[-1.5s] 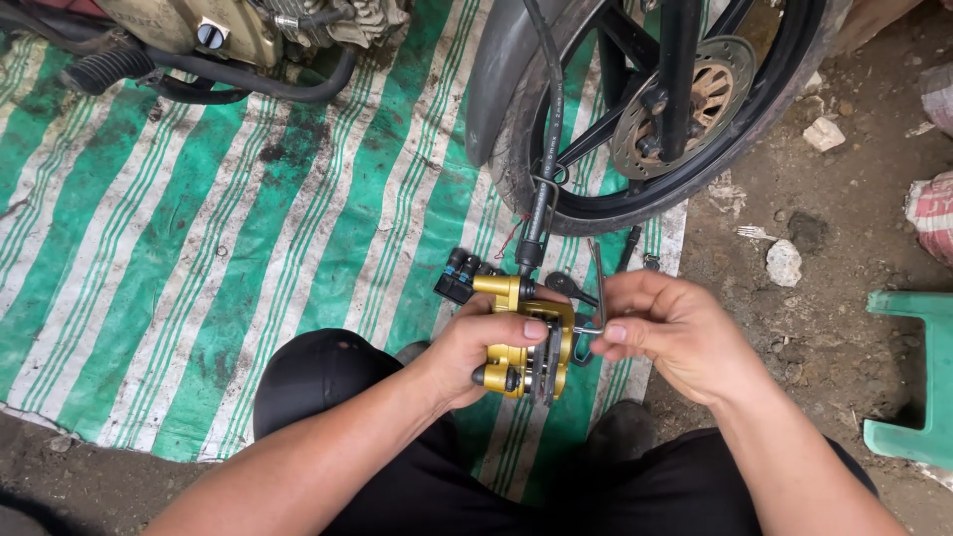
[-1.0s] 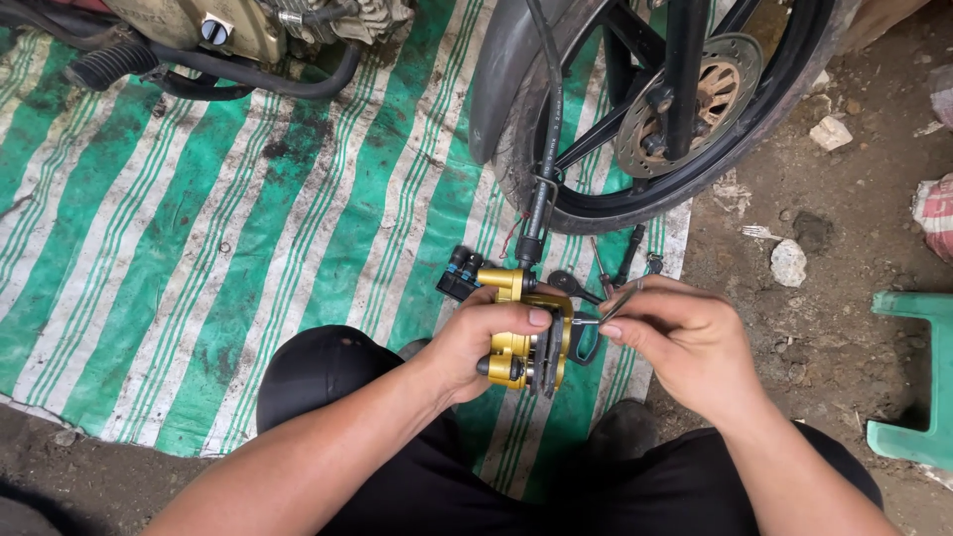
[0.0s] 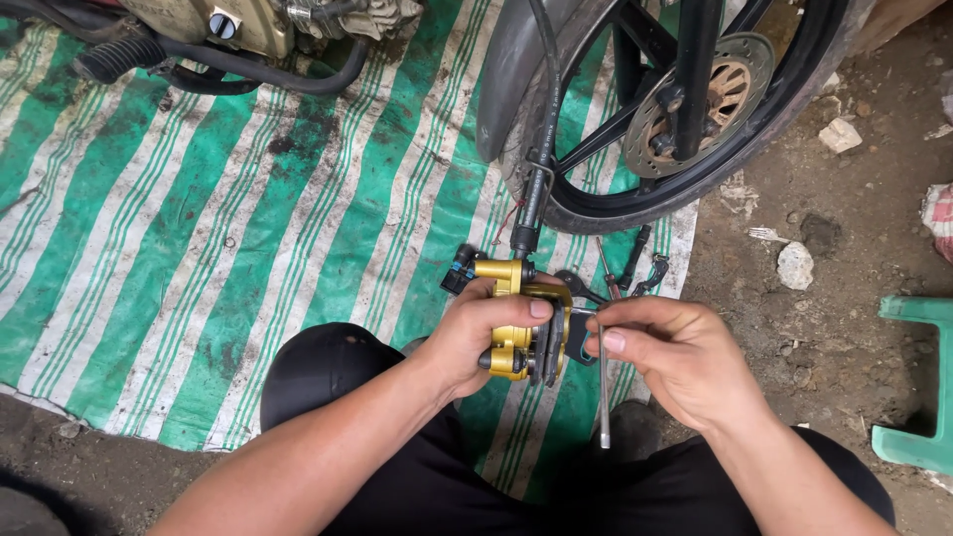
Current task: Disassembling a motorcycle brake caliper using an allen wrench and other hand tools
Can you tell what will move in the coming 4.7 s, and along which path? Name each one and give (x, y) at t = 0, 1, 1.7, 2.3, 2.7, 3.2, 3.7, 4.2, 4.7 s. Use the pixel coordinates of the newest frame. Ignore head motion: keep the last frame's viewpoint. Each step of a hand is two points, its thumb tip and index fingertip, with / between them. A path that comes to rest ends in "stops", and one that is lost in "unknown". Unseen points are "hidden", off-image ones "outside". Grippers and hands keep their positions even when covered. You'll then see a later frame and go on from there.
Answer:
silver allen wrench: (603, 375) (593, 315) (607, 266) (621, 330) (621, 333) (590, 356) (587, 312) (590, 310) (621, 260)
right hand: (609, 342)/(602, 317) (602, 331)/(597, 312) (602, 319)/(599, 291) (628, 327)/(595, 312) (623, 322)/(585, 305) (595, 338)/(592, 308) (596, 329)/(595, 308) (611, 307)/(602, 301) (602, 317)/(604, 287)

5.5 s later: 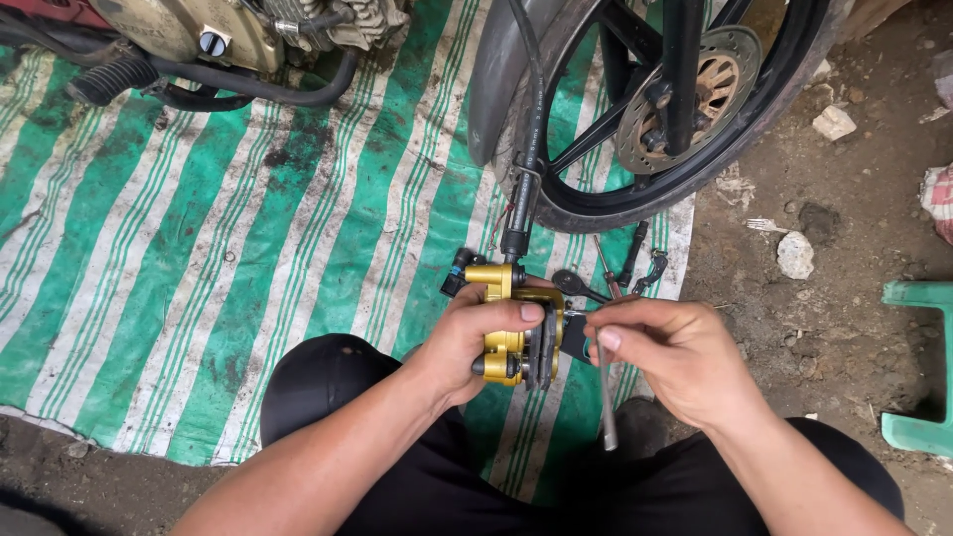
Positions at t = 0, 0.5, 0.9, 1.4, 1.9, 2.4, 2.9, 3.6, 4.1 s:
silver allen wrench: (605, 378) (583, 350) (584, 313) (614, 264) (618, 353) (592, 367) (586, 300) (622, 299) (625, 317)
right hand: (605, 342)/(593, 321) (600, 328)/(588, 310) (605, 319)/(596, 304) (604, 315)/(607, 281) (614, 337)/(600, 329) (593, 343)/(592, 310) (599, 318)/(596, 305) (593, 329)/(588, 311) (629, 305)/(588, 304)

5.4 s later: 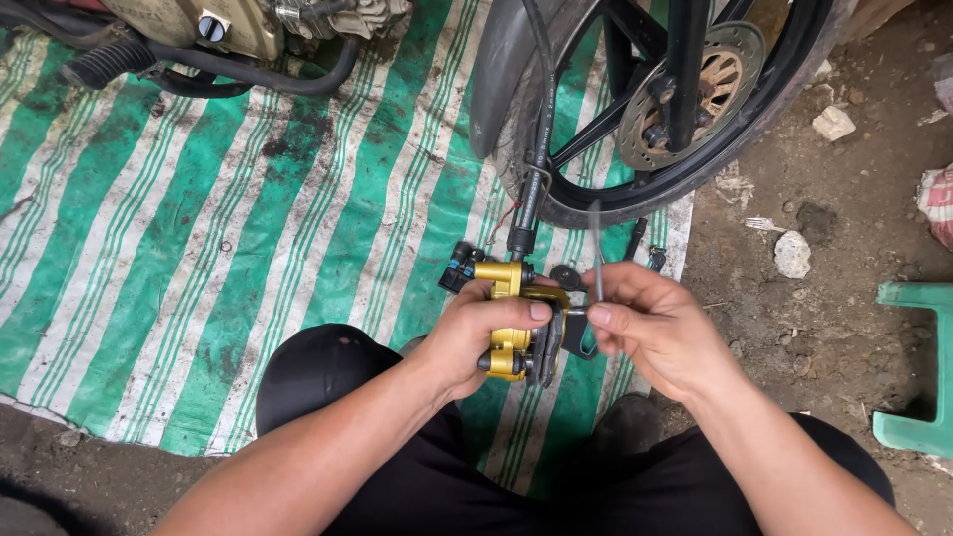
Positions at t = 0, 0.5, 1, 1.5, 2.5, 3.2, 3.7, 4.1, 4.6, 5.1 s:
gold brake caliper: (521, 325) (516, 322) (514, 318) (503, 306) (507, 311) (508, 308) (505, 307) (502, 303) (497, 298) (504, 307)
silver allen wrench: (597, 262) (617, 306) (598, 305) (580, 362) (569, 343) (576, 286) (586, 335) (589, 330) (563, 352) (564, 329)
left hand: (548, 320)/(561, 289) (544, 313)/(558, 283) (537, 312)/(554, 281) (504, 295)/(537, 260) (516, 294)/(546, 269) (530, 291)/(546, 264) (526, 288)/(537, 265) (522, 284)/(531, 262) (514, 276)/(526, 257) (526, 288)/(535, 265)
right hand: (593, 309)/(585, 285) (638, 309)/(586, 305) (600, 327)/(590, 289) (588, 337)/(575, 323) (575, 335)/(558, 334) (579, 331)/(581, 289) (575, 345)/(579, 326) (601, 323)/(572, 315) (564, 340)/(563, 318) (583, 323)/(571, 315)

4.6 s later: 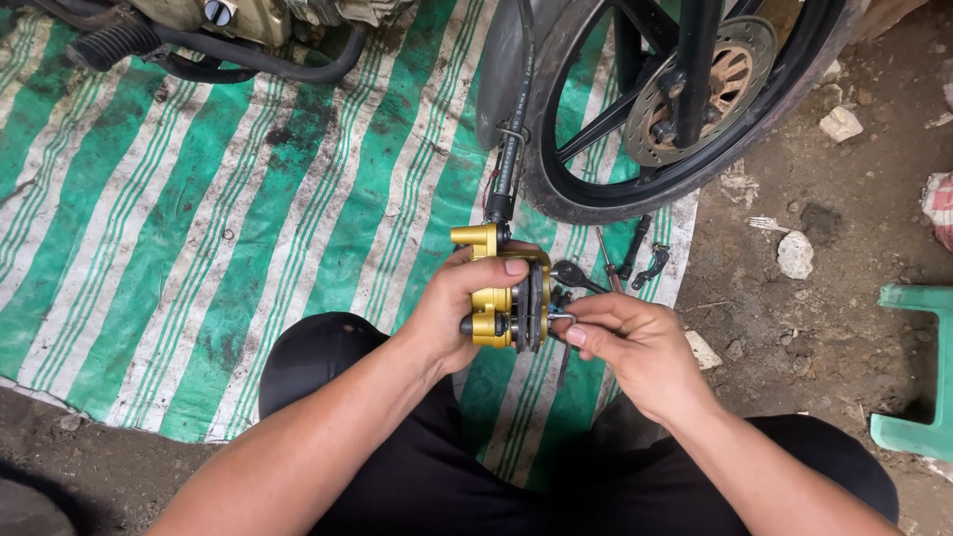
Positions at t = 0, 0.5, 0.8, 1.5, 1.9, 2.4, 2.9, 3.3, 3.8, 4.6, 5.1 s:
silver allen wrench: (567, 345) (569, 323) (581, 273) (607, 328) (573, 368) (574, 320) (587, 266) (600, 343) (578, 365) (598, 301) (598, 337)
left hand: (521, 266)/(533, 249) (533, 278)/(542, 256) (540, 279)/(545, 260) (531, 275)/(540, 256) (529, 274)/(538, 255) (533, 275)/(545, 255) (540, 277)/(553, 253) (529, 276)/(543, 253) (532, 274)/(542, 253) (540, 281)/(552, 255) (537, 274)/(543, 256)
right hand: (569, 334)/(568, 312) (588, 317)/(577, 309) (582, 318)/(588, 284) (615, 318)/(586, 315) (571, 348)/(570, 319) (594, 318)/(575, 309) (590, 315)/(589, 283) (591, 346)/(587, 328) (579, 347)/(580, 306) (593, 328)/(594, 303) (608, 332)/(595, 319)

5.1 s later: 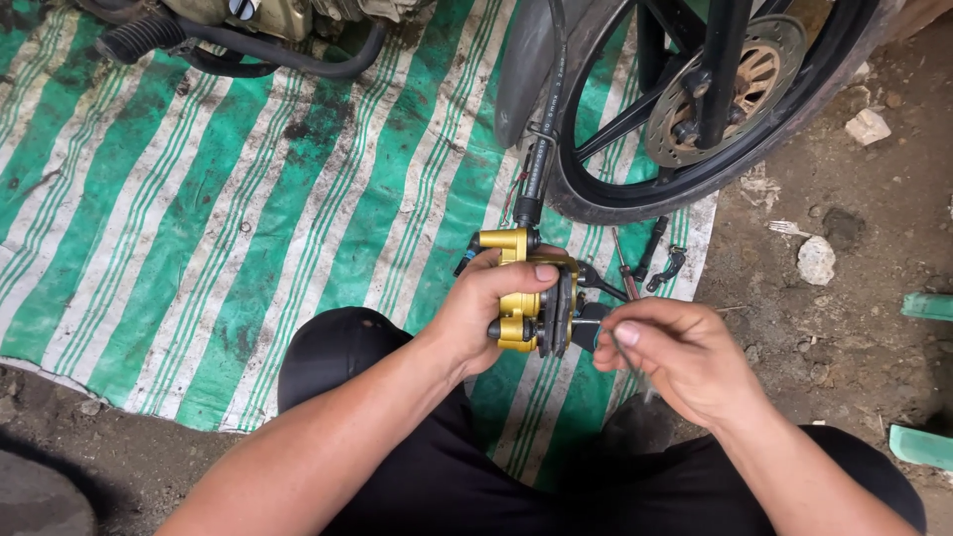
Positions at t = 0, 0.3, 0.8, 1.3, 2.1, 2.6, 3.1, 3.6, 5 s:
silver allen wrench: (614, 339) (595, 364) (594, 325) (618, 308) (591, 363) (594, 289) (612, 277) (624, 363) (620, 344)
right hand: (624, 334)/(611, 321) (597, 349)/(607, 300) (620, 325)/(603, 317) (607, 336)/(608, 311) (595, 346)/(602, 306) (607, 323)/(606, 304) (603, 329)/(605, 280) (621, 336)/(599, 326) (600, 344)/(603, 331)

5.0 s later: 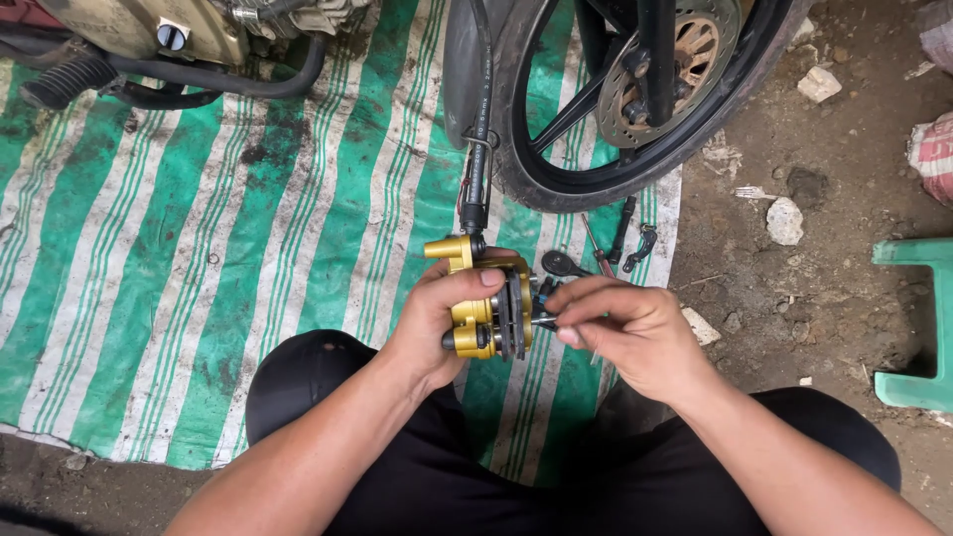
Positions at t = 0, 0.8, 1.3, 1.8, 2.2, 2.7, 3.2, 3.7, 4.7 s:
silver allen wrench: (578, 335) (554, 349) (554, 272) (573, 319) (574, 381) (572, 373) (563, 332) (559, 293) (570, 342)
right hand: (558, 337)/(559, 325) (551, 345)/(549, 325) (564, 316)/(577, 267) (571, 334)/(566, 316) (574, 339)/(566, 340) (581, 313)/(551, 304) (562, 336)/(552, 325) (556, 334)/(561, 267) (586, 325)/(560, 321)

